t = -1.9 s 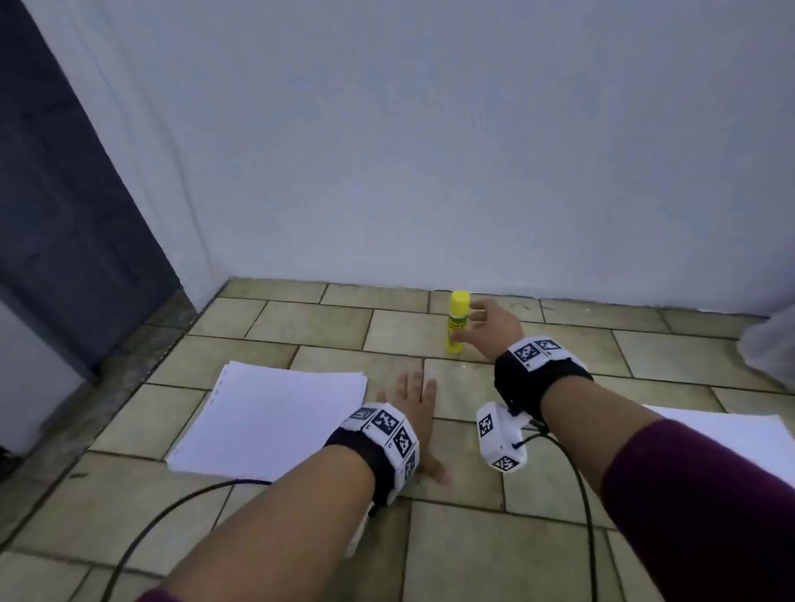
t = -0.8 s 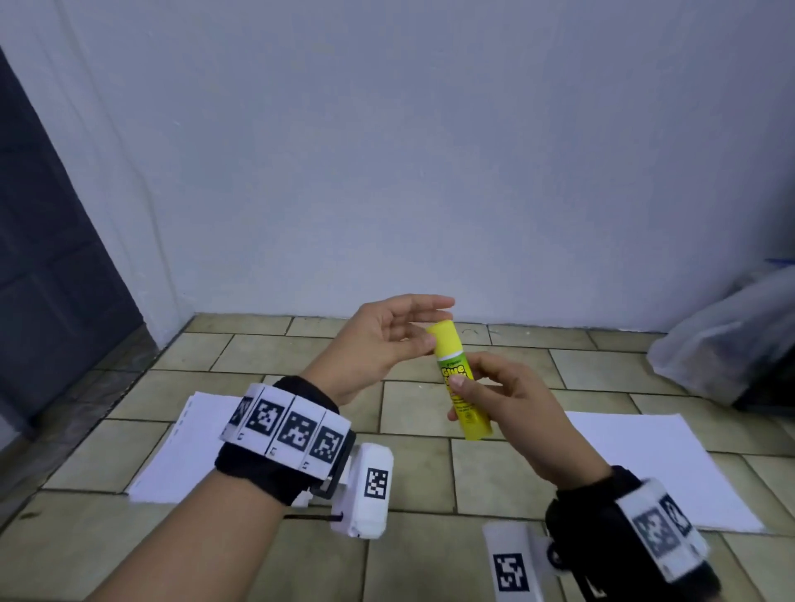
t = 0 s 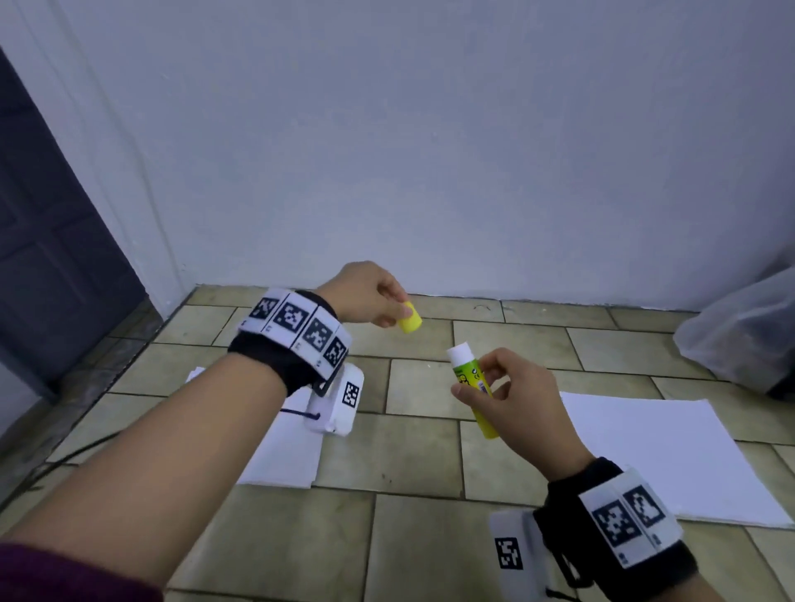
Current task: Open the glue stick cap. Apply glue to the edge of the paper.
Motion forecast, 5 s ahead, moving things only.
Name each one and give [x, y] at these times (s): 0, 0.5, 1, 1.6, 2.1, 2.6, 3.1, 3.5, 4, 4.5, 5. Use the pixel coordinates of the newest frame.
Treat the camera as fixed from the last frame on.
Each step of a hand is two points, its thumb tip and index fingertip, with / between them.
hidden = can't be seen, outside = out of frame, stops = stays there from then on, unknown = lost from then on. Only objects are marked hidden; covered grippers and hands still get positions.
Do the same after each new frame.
yellow glue stick: [475, 391] [473, 378] [486, 354] [492, 355] [477, 352] [478, 356] [474, 363] [466, 380] [593, 405] [602, 446] [610, 447]
yellow glue stick cap: [409, 318] [367, 331] stops
white perforated paper sheet: [248, 428] [248, 428] [248, 428] [248, 428] [248, 428] [248, 428] [248, 428] [248, 428] [248, 428] [239, 430] [287, 438]
left hand: [408, 311]/[405, 303] [357, 334]/[353, 329] [483, 330]/[481, 349] [480, 336]/[486, 333] [467, 333]/[474, 331] [466, 341]/[477, 337] [467, 339]/[472, 337] [464, 361]/[471, 351] [346, 439]/[320, 406] [302, 477]/[293, 422] [358, 405]/[337, 422]
right hand: [453, 384]/[472, 373] [453, 377]/[467, 363] [473, 361]/[497, 332] [546, 358]/[513, 366] [522, 356]/[490, 397] [517, 376]/[500, 412] [510, 370]/[509, 414] [475, 396]/[462, 391] [577, 418]/[589, 433] [584, 457]/[596, 466] [587, 458]/[599, 471]

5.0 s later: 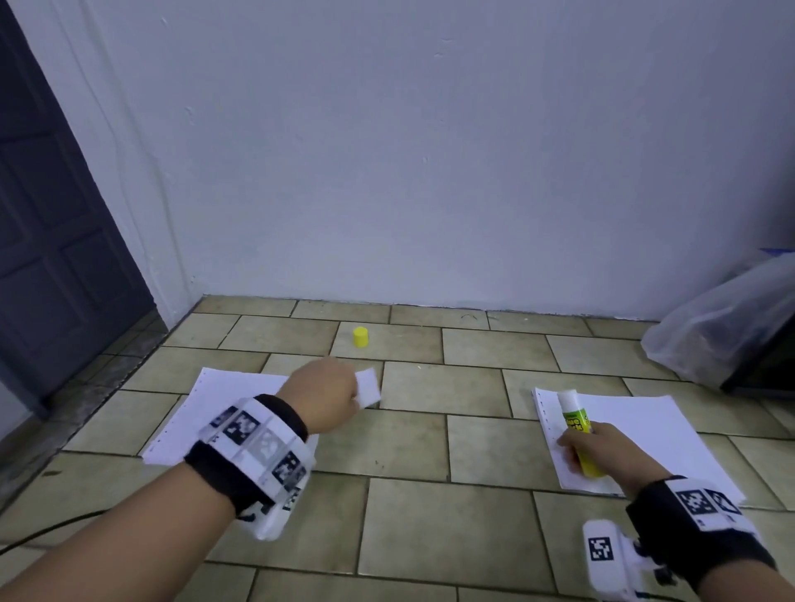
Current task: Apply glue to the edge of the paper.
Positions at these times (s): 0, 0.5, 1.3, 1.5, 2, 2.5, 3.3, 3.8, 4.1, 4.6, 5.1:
yellow glue stick: [580, 433] [592, 427] [498, 357] [476, 356] [485, 382] [519, 396] [455, 350] [479, 387] [511, 428] [504, 364] [453, 354]
white perforated paper sheet: [292, 416] [418, 425] [428, 435] [427, 435] [430, 434] [423, 444] [435, 435] [439, 435] [441, 437] [431, 433] [423, 428]
left hand: [354, 393]/[336, 405] [475, 467]/[446, 470] [423, 443]/[444, 401] [408, 446]/[443, 402] [409, 447]/[444, 402] [420, 441]/[440, 406] [420, 440]/[421, 397] [419, 438]/[439, 394] [413, 427]/[444, 404] [408, 455]/[450, 419] [410, 443]/[435, 401]
right hand: [561, 445]/[570, 455] [575, 432]/[589, 446] [492, 367]/[498, 359] [473, 368]/[475, 354] [480, 394]/[479, 375] [516, 404]/[518, 384] [451, 354]/[451, 342] [481, 395]/[471, 381] [509, 431]/[499, 420] [501, 371]/[500, 356] [450, 360]/[447, 348]

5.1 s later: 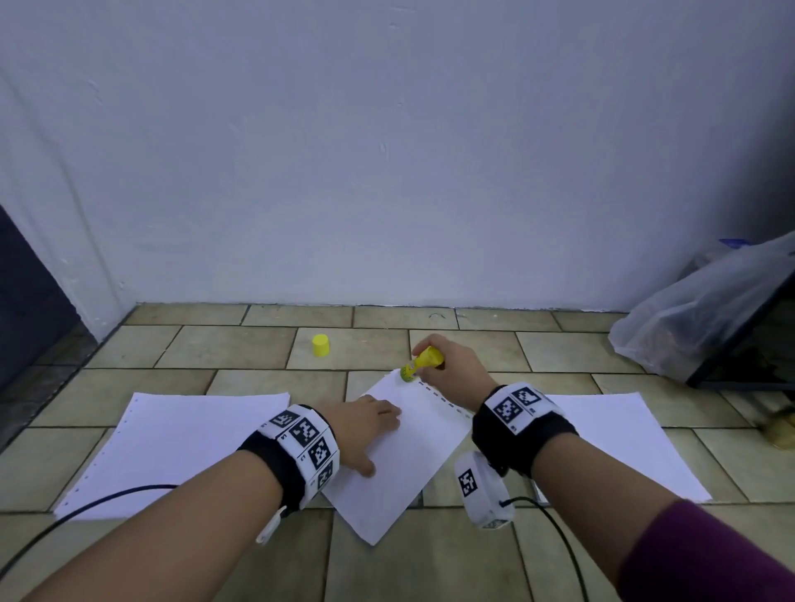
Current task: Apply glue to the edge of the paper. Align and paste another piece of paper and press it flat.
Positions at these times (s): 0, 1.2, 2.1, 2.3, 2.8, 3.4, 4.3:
yellow glue stick: [421, 364] [451, 372] [464, 431] [486, 460] [467, 343] [404, 340] [395, 341]
white perforated paper sheet: [391, 449] [414, 466] [414, 468] [416, 471] [420, 459] [409, 444] [421, 443]
left hand: [377, 465]/[404, 414] [392, 482]/[402, 418] [384, 479]/[408, 409] [373, 458]/[404, 410] [370, 470]/[382, 419] [378, 470]/[365, 412] [353, 470]/[370, 401]
right hand: [419, 370]/[414, 358] [450, 376]/[444, 363] [463, 428]/[449, 418] [482, 460]/[467, 447] [478, 333]/[475, 341] [396, 351]/[408, 331] [509, 406]/[517, 376]

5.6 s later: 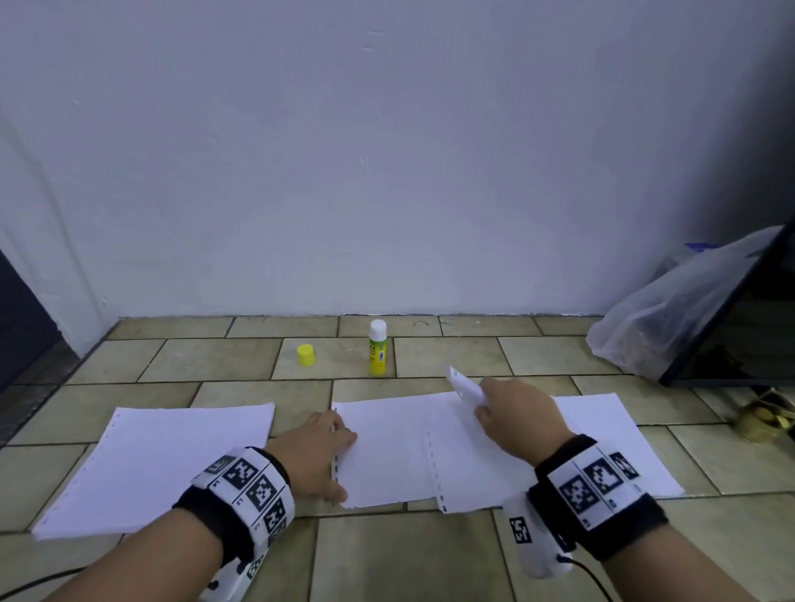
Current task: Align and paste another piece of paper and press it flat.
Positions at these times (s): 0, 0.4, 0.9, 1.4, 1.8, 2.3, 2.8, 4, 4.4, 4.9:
white perforated paper sheet: [503, 447] [481, 452] [517, 451] [518, 456] [527, 461] [478, 443] [462, 449] [423, 445] [420, 452] [424, 469]
white perforated paper sheet: [507, 457] [485, 457] [521, 456] [522, 462] [519, 476] [476, 468] [483, 416] [568, 441] [575, 441] [575, 441]
left hand: [353, 491]/[362, 423] [350, 492]/[368, 414] [353, 490]/[378, 432] [385, 460]/[417, 435] [428, 483]/[461, 440] [403, 408]/[414, 407] [381, 420]/[399, 416] [335, 428]/[356, 418] [347, 436]/[363, 413] [344, 506]/[325, 414]
right hand: [480, 396]/[484, 395] [428, 458]/[441, 433] [487, 421]/[492, 416] [467, 455]/[474, 426] [465, 466]/[468, 438] [551, 429]/[573, 458] [544, 437]/[572, 445] [511, 389]/[547, 366] [339, 473]/[382, 453] [373, 505]/[402, 432]

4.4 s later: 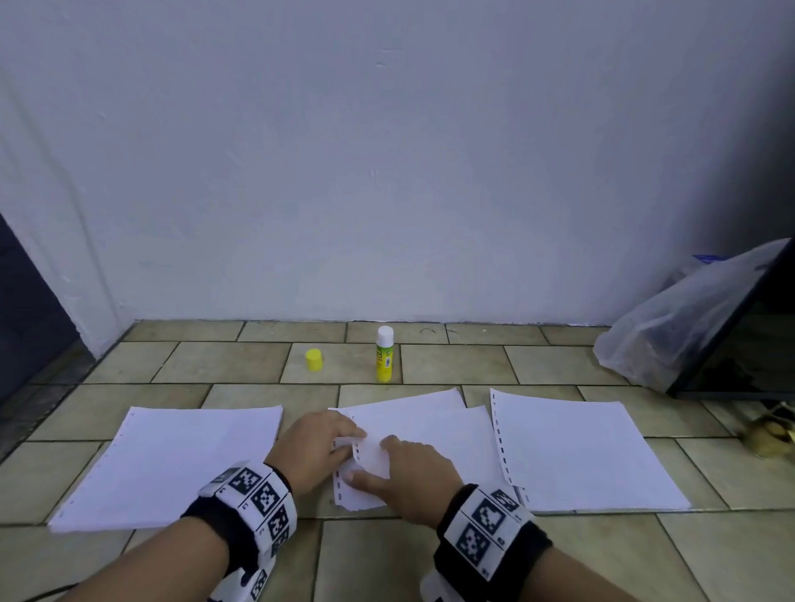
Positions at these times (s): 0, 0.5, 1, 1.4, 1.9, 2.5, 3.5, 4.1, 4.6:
white perforated paper sheet: [425, 457] [429, 474] [411, 462] stops
left hand: [353, 440]/[369, 418] [348, 509]/[332, 418] [348, 513]/[340, 419] [343, 522]/[329, 420] stops
right hand: [344, 475]/[387, 458] [377, 509]/[407, 438] [369, 480]/[386, 427] [366, 493]/[385, 419] [368, 492]/[377, 427] [349, 480]/[375, 432] [355, 468]/[362, 427] [344, 471]/[362, 431] [342, 472]/[362, 433]

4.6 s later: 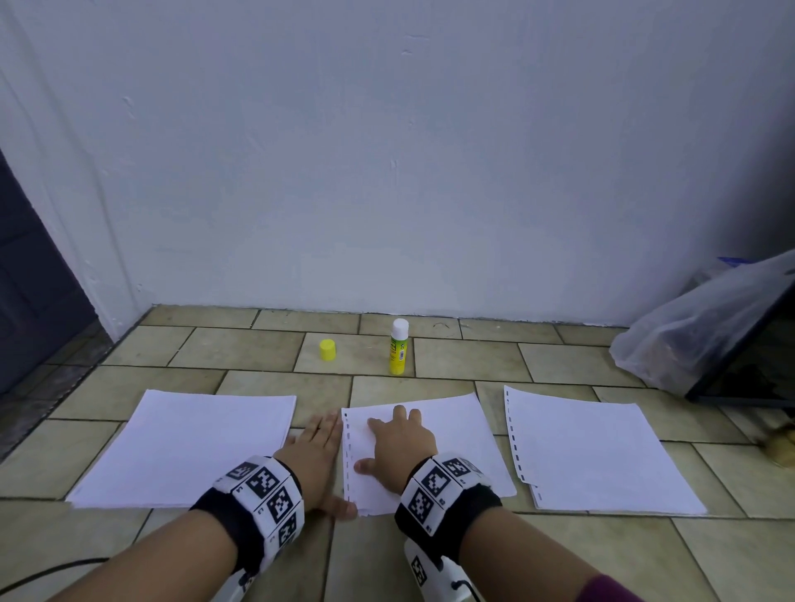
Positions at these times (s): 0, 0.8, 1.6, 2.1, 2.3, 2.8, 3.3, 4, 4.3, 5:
white perforated paper sheet: [422, 452] [422, 452] [422, 452] [422, 452] [422, 452] [407, 487] [401, 483] [405, 485] [416, 481] [411, 456]
white perforated paper sheet: [422, 452] [422, 452] [422, 455] [422, 455] [422, 455] [407, 487] [401, 483] [405, 485] [416, 481] [411, 456]
left hand: [355, 511]/[339, 411] [364, 477]/[355, 403] [358, 488]/[350, 410] [358, 485]/[350, 405] [361, 492]/[351, 418] [382, 471]/[378, 436] [366, 471]/[351, 407] [364, 474]/[351, 409] [349, 457]/[363, 425] [360, 498]/[345, 400]
right hand: [355, 462]/[375, 424] [367, 461]/[384, 415] [387, 464]/[410, 399] [416, 464]/[461, 397] [417, 467]/[457, 401] [409, 472]/[401, 423] [382, 478]/[368, 412] [411, 460]/[423, 412] [412, 440]/[408, 417] [389, 452]/[376, 403]

